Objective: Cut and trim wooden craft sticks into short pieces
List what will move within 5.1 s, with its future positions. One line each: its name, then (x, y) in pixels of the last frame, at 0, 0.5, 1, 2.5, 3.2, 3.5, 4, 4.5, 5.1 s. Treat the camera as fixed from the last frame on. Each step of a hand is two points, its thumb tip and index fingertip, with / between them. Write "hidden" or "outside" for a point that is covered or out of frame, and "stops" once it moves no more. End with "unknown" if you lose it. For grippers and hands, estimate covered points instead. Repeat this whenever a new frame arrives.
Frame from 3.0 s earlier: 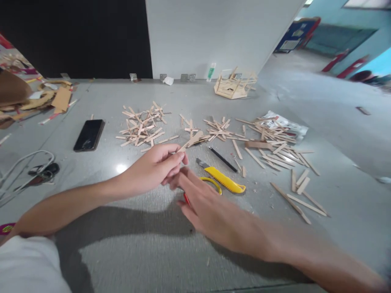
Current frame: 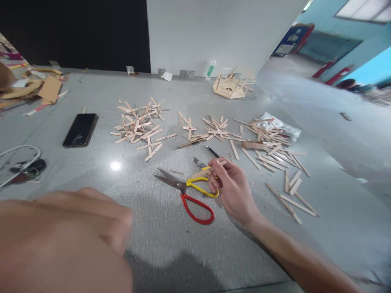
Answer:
notched wooden craft stick: (206, 171) (206, 170) (201, 172) (184, 166) (183, 168) (184, 170) (189, 169) (189, 178) (180, 175)
slim brown-handled carving knife: (191, 144) (191, 144) (191, 144) (198, 170) (189, 173) (190, 174) (194, 174) (194, 172) (195, 184)
right hand: (212, 159)/(210, 168) (211, 160)/(209, 169) (201, 167)/(200, 173) (203, 174)/(198, 175) (202, 183)/(192, 168) (206, 185)/(193, 169) (203, 183)/(200, 166) (202, 181)/(196, 164) (187, 187)/(188, 187)

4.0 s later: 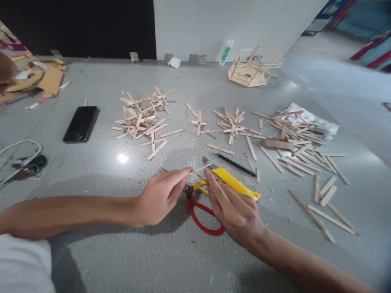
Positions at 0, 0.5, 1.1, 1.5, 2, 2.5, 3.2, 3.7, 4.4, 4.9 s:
notched wooden craft stick: (197, 171) (197, 183) (186, 176) (202, 169) (204, 180) (194, 172) (200, 185) (198, 181) (199, 184) (200, 183)
slim brown-handled carving knife: (203, 180) (202, 177) (203, 188) (217, 183) (210, 198) (200, 183) (205, 194) (201, 189) (204, 194) (204, 192)
left hand: (186, 178)/(194, 175) (197, 174)/(195, 189) (167, 166)/(179, 156) (179, 165)/(185, 163) (207, 193)/(207, 197) (193, 181)/(189, 194) (198, 188)/(192, 209) (198, 188)/(191, 208) (200, 192)/(194, 211) (198, 187)/(191, 206)
right hand: (213, 187)/(211, 172) (211, 185)/(206, 168) (193, 190)/(195, 190) (204, 180)/(206, 190) (202, 193)/(199, 199) (208, 190)/(198, 175) (211, 194)/(211, 183) (211, 194)/(207, 181) (210, 196)/(196, 184) (204, 192)/(204, 205)

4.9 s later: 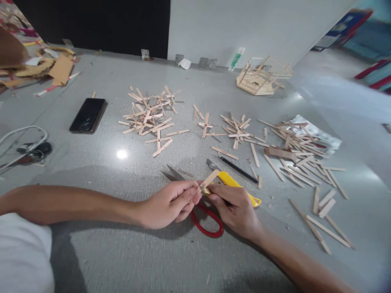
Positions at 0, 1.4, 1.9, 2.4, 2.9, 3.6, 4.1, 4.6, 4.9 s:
notched wooden craft stick: (206, 183) (203, 178) (203, 176) (203, 177) (193, 167) (196, 170) stops
slim brown-handled carving knife: (209, 192) (210, 190) (209, 186) (209, 187) (212, 193) (211, 184) (211, 185) (211, 185) (207, 189)
left hand: (205, 186)/(195, 205) (204, 183)/(194, 201) (202, 182)/(192, 199) (202, 184)/(195, 200) (196, 175)/(190, 191) (192, 175)/(181, 187) stops
right hand: (208, 193)/(206, 206) (207, 190)/(212, 206) (203, 186)/(202, 197) (203, 187)/(201, 197) (214, 190)/(202, 200) (216, 188)/(201, 176) (215, 189)/(201, 175) (215, 187)/(202, 175) (212, 188)/(198, 180)

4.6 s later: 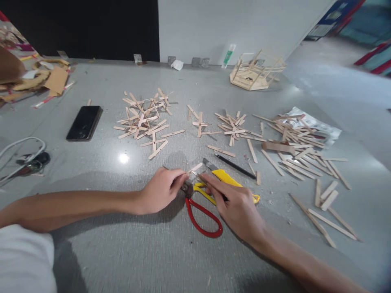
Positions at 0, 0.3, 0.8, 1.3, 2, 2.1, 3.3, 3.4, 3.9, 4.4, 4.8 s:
notched wooden craft stick: (192, 170) (193, 172) (193, 167) (199, 170) (206, 190) (207, 190) (190, 162) (195, 165) (212, 187) (216, 200) (219, 205)
slim brown-handled carving knife: (208, 184) (204, 188) (213, 182) (225, 183) (241, 195) (238, 194) (214, 175) (216, 176) (217, 192) (215, 199) (216, 202)
left hand: (187, 176)/(177, 187) (187, 176)/(178, 188) (186, 177)/(184, 191) (189, 172)/(182, 188) (214, 188)/(203, 197) (211, 186)/(205, 190) (194, 169)/(188, 178) (194, 173)/(189, 184) (207, 191)/(199, 210) (209, 201)/(199, 221) (208, 204)/(197, 225)
right hand: (211, 185)/(198, 175) (209, 188)/(195, 180) (212, 185)/(203, 176) (219, 179)/(213, 174) (218, 192)/(222, 208) (217, 191)/(221, 207) (212, 175)/(206, 184) (215, 176)/(208, 183) (217, 187)/(208, 199) (215, 195)/(210, 210) (213, 200)/(208, 210)

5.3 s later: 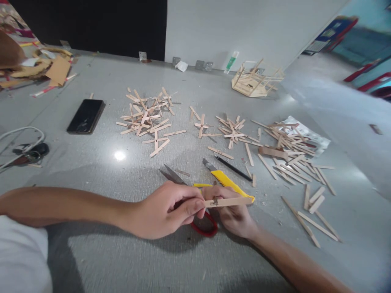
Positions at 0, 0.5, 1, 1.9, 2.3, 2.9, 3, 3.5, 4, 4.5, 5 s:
notched wooden craft stick: (220, 203) (209, 179) (200, 171) (193, 173) (192, 173) (193, 174) (193, 174) (194, 174) stops
slim brown-handled carving knife: (216, 200) (248, 178) (216, 181) (202, 181) (199, 183) (196, 182) (196, 183) (196, 182) (198, 185) (203, 188) (201, 187)
left hand: (211, 201)/(197, 220) (201, 183)/(192, 201) (192, 174)/(186, 189) (185, 174)/(180, 186) (184, 176)/(179, 185) (182, 178)/(181, 186) (182, 178)/(180, 186) (187, 174)/(178, 187) (184, 178)/(181, 187) stops
right hand: (213, 197)/(207, 209) (242, 180)/(241, 171) (216, 183)/(206, 176) (215, 190)/(195, 176) (211, 192)/(194, 178) (207, 193)/(196, 184) (208, 193)/(196, 184) (210, 191)/(201, 182) (210, 190)/(201, 191) (199, 189)/(205, 198) (197, 188)/(205, 198)

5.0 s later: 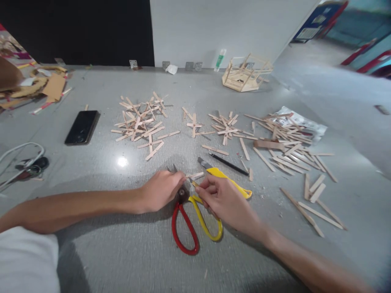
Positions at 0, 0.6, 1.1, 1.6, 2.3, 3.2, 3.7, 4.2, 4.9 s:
notched wooden craft stick: (192, 177) (192, 176) (200, 177) (198, 181) (197, 187) (202, 182) (194, 164) (194, 171) (196, 176)
slim brown-handled carving knife: (197, 186) (203, 179) (227, 181) (224, 184) (221, 187) (235, 183) (212, 180) (207, 187) (197, 187)
left hand: (184, 179)/(181, 188) (184, 177)/(179, 190) (190, 177)/(198, 175) (189, 180)/(194, 181) (186, 185)/(187, 190) (191, 183)/(182, 199) (190, 174)/(179, 185) (187, 179)/(183, 189) (178, 187)/(184, 191)
right hand: (193, 187)/(201, 196) (201, 181)/(208, 188) (208, 176)/(214, 189) (204, 179)/(210, 193) (201, 182)/(207, 196) (213, 178)/(215, 186) (205, 181)/(198, 175) (195, 184)/(188, 183) (191, 182)/(196, 201)

